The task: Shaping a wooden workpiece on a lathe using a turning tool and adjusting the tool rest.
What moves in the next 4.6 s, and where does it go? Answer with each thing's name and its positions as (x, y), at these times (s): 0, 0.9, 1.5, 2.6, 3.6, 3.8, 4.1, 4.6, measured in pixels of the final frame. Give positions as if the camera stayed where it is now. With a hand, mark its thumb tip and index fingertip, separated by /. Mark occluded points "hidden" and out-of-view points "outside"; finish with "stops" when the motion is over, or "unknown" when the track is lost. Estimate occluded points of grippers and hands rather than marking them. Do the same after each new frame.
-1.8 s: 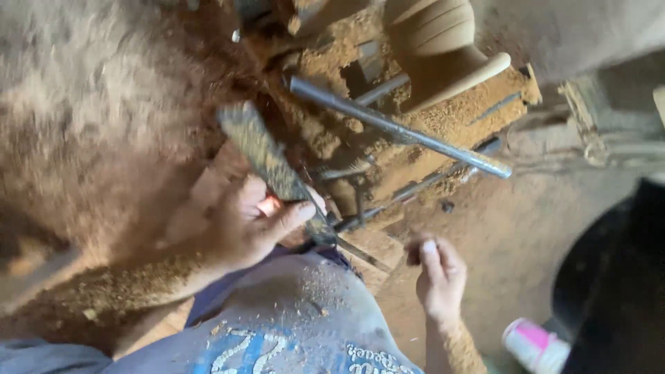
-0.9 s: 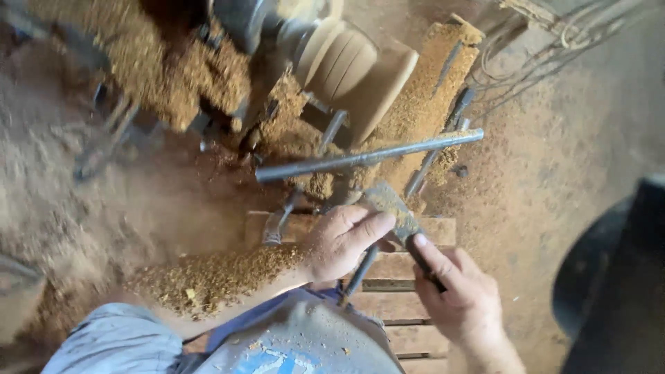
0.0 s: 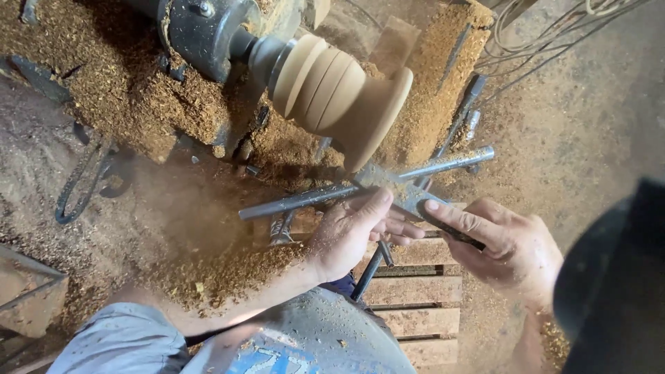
flat steel turning chisel: (418, 205) (404, 212) (388, 225) (345, 235) (357, 247) (402, 233) (433, 209) (435, 193)
left hand: (387, 193)/(413, 213) (377, 196)/(402, 219) (365, 203)/(385, 230) (328, 203)/(364, 222) (332, 217)/(373, 233) (368, 214)/(396, 249) (397, 204)/(422, 227) (397, 191)/(432, 217)
right hand: (451, 237)/(435, 204) (435, 250)/(421, 215) (407, 269)/(402, 232) (328, 283)/(352, 250) (354, 293)/(379, 260) (417, 282)/(435, 247) (454, 243)/(458, 204) (467, 222)/(455, 182)

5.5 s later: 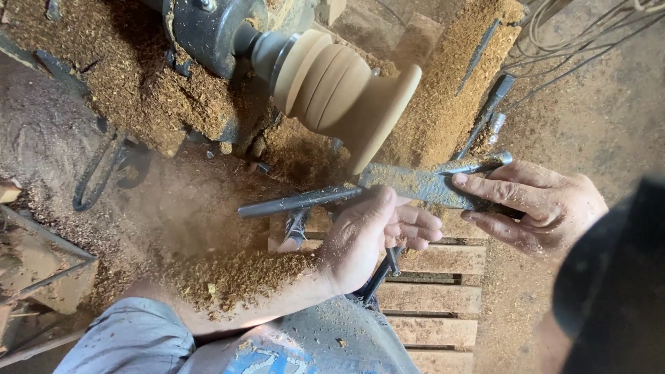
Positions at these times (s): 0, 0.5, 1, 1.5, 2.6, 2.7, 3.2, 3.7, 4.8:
flat steel turning chisel: (434, 190) (434, 187) (432, 188) (424, 205) (325, 265) (291, 271) (248, 274) (284, 249) (255, 265)
left hand: (388, 193)/(422, 220) (384, 192)/(417, 221) (384, 194)/(417, 223) (378, 201)/(408, 234) (313, 269)/(303, 286) (285, 270)/(299, 277) (273, 322)/(250, 250) (296, 287)/(283, 233) (261, 281)/(229, 265)
right hand: (475, 221)/(456, 181) (473, 221)/(457, 180) (471, 219)/(455, 180) (451, 240)/(452, 198) (307, 313)/(363, 273) (301, 314)/(336, 275) (305, 237)/(306, 265) (324, 214)/(321, 239) (282, 265)/(285, 272)

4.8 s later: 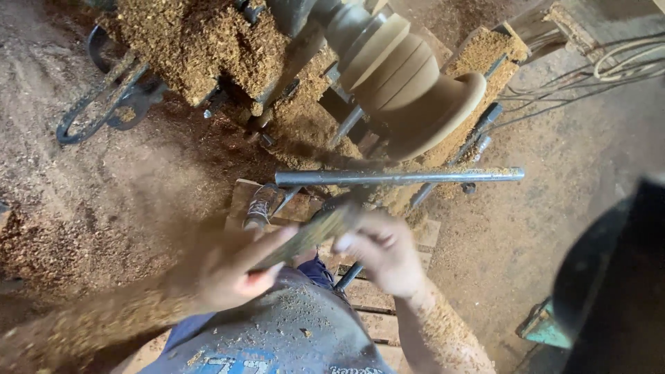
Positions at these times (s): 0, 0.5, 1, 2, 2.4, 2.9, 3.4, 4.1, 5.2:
flat steel turning chisel: (306, 237) (280, 159) (336, 109) stops
steel bar tool rest: (400, 177) (400, 177) (400, 177) (413, 201) (416, 192) (431, 185) (437, 186) (408, 187) (387, 182)
coil-spring lever handle: hidden (339, 204) (343, 235) (356, 282) (359, 277) (395, 273) (395, 272) (345, 253) (345, 207)
left hand: (284, 255)/(281, 233) (265, 191)/(274, 154) (332, 131)/(334, 101) (244, 157)/(285, 174) (352, 209)/(341, 179) (364, 175)/(342, 154) (376, 180)/(332, 149) (355, 184)/(314, 152) (338, 178)/(314, 153)
right hand: (338, 240)/(333, 247) (328, 228)/(357, 211) (324, 243)/(345, 222) (319, 341)/(345, 315) (326, 337)/(350, 316) (381, 328)/(396, 308) (389, 327)/(401, 309) (298, 299)/(312, 280) (274, 291)/(303, 261)

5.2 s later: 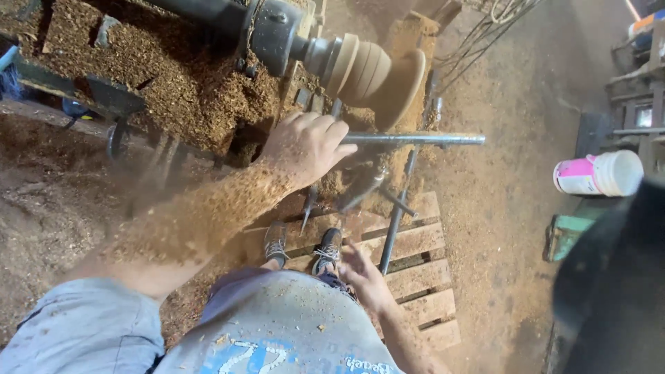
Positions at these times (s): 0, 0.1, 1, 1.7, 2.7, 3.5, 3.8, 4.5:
flat steel turning chisel: (316, 107) (316, 107) (320, 142) (382, 178) (402, 172) (383, 169) (375, 168) (352, 156)
left hand: (360, 150)/(336, 139) (357, 149)/(339, 138) (323, 168)/(310, 153) (385, 232)/(361, 192) (408, 216)/(382, 182) (379, 215)/(365, 175) (369, 208)/(359, 172) (331, 194)/(338, 154)
right hand: (341, 267)/(350, 240) (349, 272)/(349, 248) (422, 266)/(413, 245) (392, 165)/(388, 178) (406, 150)/(408, 171) (396, 149)/(385, 164) (390, 149)/(379, 161) (373, 143)/(364, 153)

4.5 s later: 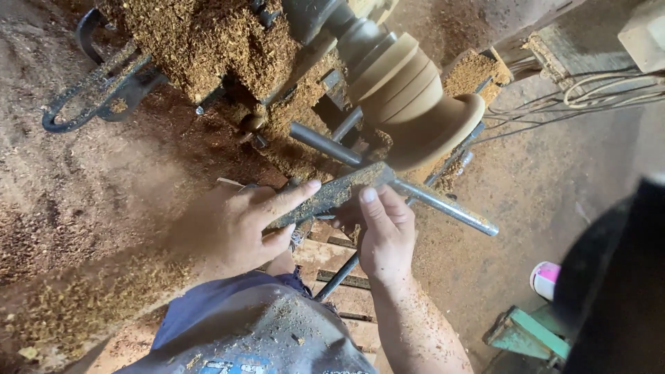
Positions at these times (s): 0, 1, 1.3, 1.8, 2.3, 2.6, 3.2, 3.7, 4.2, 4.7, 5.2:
flat steel turning chisel: (327, 196) (317, 179) (316, 176) (317, 178) (320, 184) (328, 199) (368, 233) (381, 251) (400, 237) (396, 235) (391, 233)
left hand: (285, 223)/(315, 181) (263, 192)/(273, 197) (265, 193)/(268, 196) (267, 197)/(274, 198) (289, 218)/(305, 170) (298, 242)/(308, 182) (362, 256)/(368, 243) (389, 236)/(362, 254) (417, 210)/(411, 227) (415, 205)/(409, 224) (409, 202)/(405, 220)
right hand: (365, 190)/(349, 194) (355, 179)/(337, 190) (355, 179)/(336, 190) (356, 180)/(341, 194) (359, 182)/(347, 198) (365, 189)/(352, 203) (339, 281)/(380, 218) (355, 295)/(395, 262) (373, 280)/(411, 245) (370, 277)/(410, 242) (359, 273)/(404, 238)

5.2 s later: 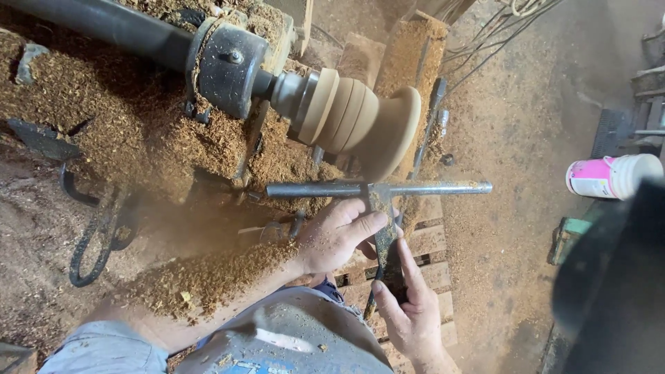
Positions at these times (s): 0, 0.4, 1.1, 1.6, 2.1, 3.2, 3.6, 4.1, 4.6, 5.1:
flat steel turning chisel: (387, 241) (385, 242) (410, 229) (411, 225) (409, 226) (397, 234) (389, 238) (380, 240) (356, 248) (337, 270)
left hand: (386, 214)/(392, 226) (384, 215)/(392, 224) (405, 207)/(394, 239) (402, 204)/(404, 234) (401, 205)/(397, 234) (394, 210)/(374, 239) (390, 212)/(361, 234) (382, 214)/(352, 235) (364, 220)/(339, 242) (338, 272)/(349, 243)
right hand: (377, 285)/(403, 237) (373, 286)/(402, 239) (412, 273)/(427, 228) (420, 270)/(430, 223) (418, 271)/(427, 226) (393, 279)/(413, 236) (378, 283)/(406, 240) (362, 285)/(395, 243) (333, 292)/(377, 246) (322, 278)/(316, 280)

